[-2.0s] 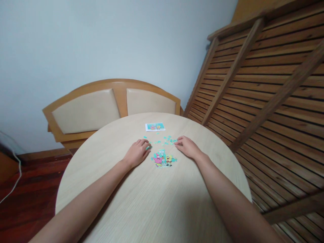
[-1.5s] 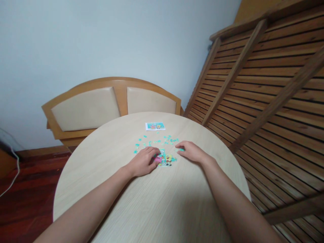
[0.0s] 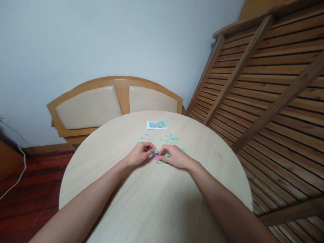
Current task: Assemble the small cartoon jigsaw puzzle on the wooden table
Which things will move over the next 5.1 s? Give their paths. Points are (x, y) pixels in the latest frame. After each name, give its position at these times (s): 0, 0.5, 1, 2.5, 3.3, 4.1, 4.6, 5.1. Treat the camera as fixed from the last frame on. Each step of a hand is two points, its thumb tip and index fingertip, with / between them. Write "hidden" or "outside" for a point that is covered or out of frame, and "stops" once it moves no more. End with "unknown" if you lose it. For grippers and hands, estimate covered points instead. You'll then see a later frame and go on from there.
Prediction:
partly assembled cartoon jigsaw puzzle: (163, 159) (163, 158) (164, 157) (164, 157) (164, 157) (164, 157) (166, 159) (170, 165)
pale jigsaw piece: (154, 152) (154, 161) (155, 161) (154, 163) (154, 163) (154, 163) hidden hidden
turquoise jigsaw piece: hidden hidden hidden hidden hidden hidden (171, 144) (166, 149)
left hand: (157, 151)/(156, 153) (152, 161)/(155, 162) (153, 161)/(154, 163) (145, 149)/(146, 145) (139, 149)/(143, 147) (155, 156)/(158, 152) (158, 168)/(163, 164) (160, 172)/(166, 169)
right hand: (158, 159)/(159, 157) (159, 166)/(158, 159) (160, 166)/(158, 159) (159, 165)/(158, 159) (183, 148)/(182, 146) (176, 149)/(176, 147) (172, 146)/(169, 145) (167, 151)/(166, 151)

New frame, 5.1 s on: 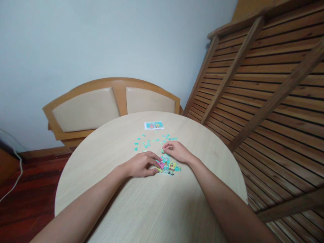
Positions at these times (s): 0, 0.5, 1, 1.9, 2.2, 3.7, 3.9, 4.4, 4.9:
partly assembled cartoon jigsaw puzzle: (167, 165) (166, 165) (166, 165) (167, 165) (166, 165) (162, 161) stops
left hand: (157, 172)/(162, 169) (157, 172)/(163, 169) (157, 172)/(163, 169) (157, 172)/(163, 169) (159, 170)/(164, 166) (151, 162)/(157, 156) (155, 168)/(161, 160) stops
right hand: (163, 151)/(163, 151) (164, 152)/(162, 152) (164, 151)/(160, 153) (163, 154)/(160, 154) (174, 146)/(167, 142) (172, 151)/(172, 147) (172, 151)/(171, 148) stops

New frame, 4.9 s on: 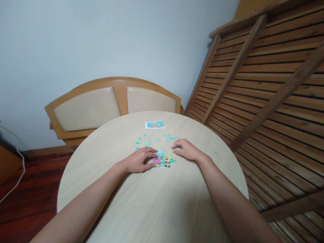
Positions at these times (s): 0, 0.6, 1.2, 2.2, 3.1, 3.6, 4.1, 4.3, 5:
pale jigsaw piece: (172, 149) (171, 152) (170, 158) (169, 160) (171, 161) hidden hidden hidden hidden
right hand: (174, 152)/(172, 150) (172, 154)/(170, 154) (173, 159)/(169, 160) (171, 161)/(170, 161) (179, 145)/(177, 143) (174, 145)/(171, 139) (175, 146)/(172, 143) stops

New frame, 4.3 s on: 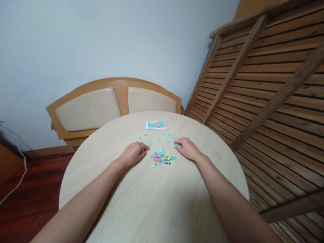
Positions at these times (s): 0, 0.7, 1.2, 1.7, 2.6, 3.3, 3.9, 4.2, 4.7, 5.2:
left hand: (146, 152)/(149, 151) (134, 144)/(134, 143) (135, 146)/(136, 145) (139, 147)/(138, 145) (141, 148)/(142, 147) (140, 148)/(141, 147) (140, 146)/(140, 146) (141, 148)/(140, 148) (143, 147)/(143, 147) (144, 150)/(145, 147)
right hand: (175, 147)/(174, 144) (177, 146)/(174, 145) (184, 144)/(178, 141) (184, 144)/(181, 140) (189, 142)/(187, 137) (184, 144)/(182, 141) (180, 144)/(181, 142) (178, 146)/(178, 146) stops

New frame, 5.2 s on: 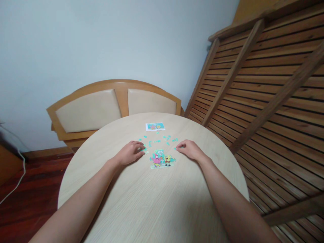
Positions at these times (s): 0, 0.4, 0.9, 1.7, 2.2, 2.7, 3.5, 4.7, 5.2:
pale jigsaw piece: (147, 153) (147, 153) (147, 153) (146, 154) (146, 158) (149, 161) (148, 164) stops
left hand: (144, 151)/(145, 148) (135, 145)/(139, 138) (140, 149)/(145, 145) (144, 155)/(147, 154) (144, 159)/(147, 160) (147, 164)/(148, 161) (147, 168)/(147, 164) (144, 152)/(145, 151) (143, 153)/(146, 150)
right hand: (177, 149)/(176, 149) (180, 146)/(178, 146) (179, 146)/(178, 147) (179, 147)/(178, 147) (179, 147)/(178, 146) (174, 148)/(173, 147) (155, 170)/(152, 159) (178, 145)/(177, 145) (177, 150)/(177, 149)

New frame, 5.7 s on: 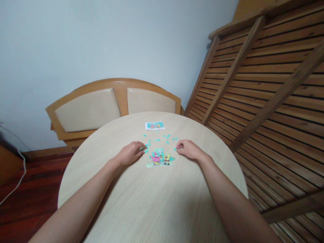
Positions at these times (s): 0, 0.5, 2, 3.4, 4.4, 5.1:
turquoise jigsaw piece: (146, 151) (153, 150) (152, 160) (151, 159) hidden hidden
teal jigsaw piece: hidden hidden hidden (146, 152) (149, 154) (151, 156)
left hand: (144, 152)/(147, 150) (152, 151)/(153, 151) (151, 159)/(153, 160) (146, 153)/(147, 153) (148, 154)/(149, 155) (150, 155)/(152, 156)
right hand: (178, 151)/(176, 149) (165, 150)/(164, 149) (156, 165)/(154, 162) (155, 167)/(153, 162) (155, 167)/(153, 162) (156, 165)/(155, 160)

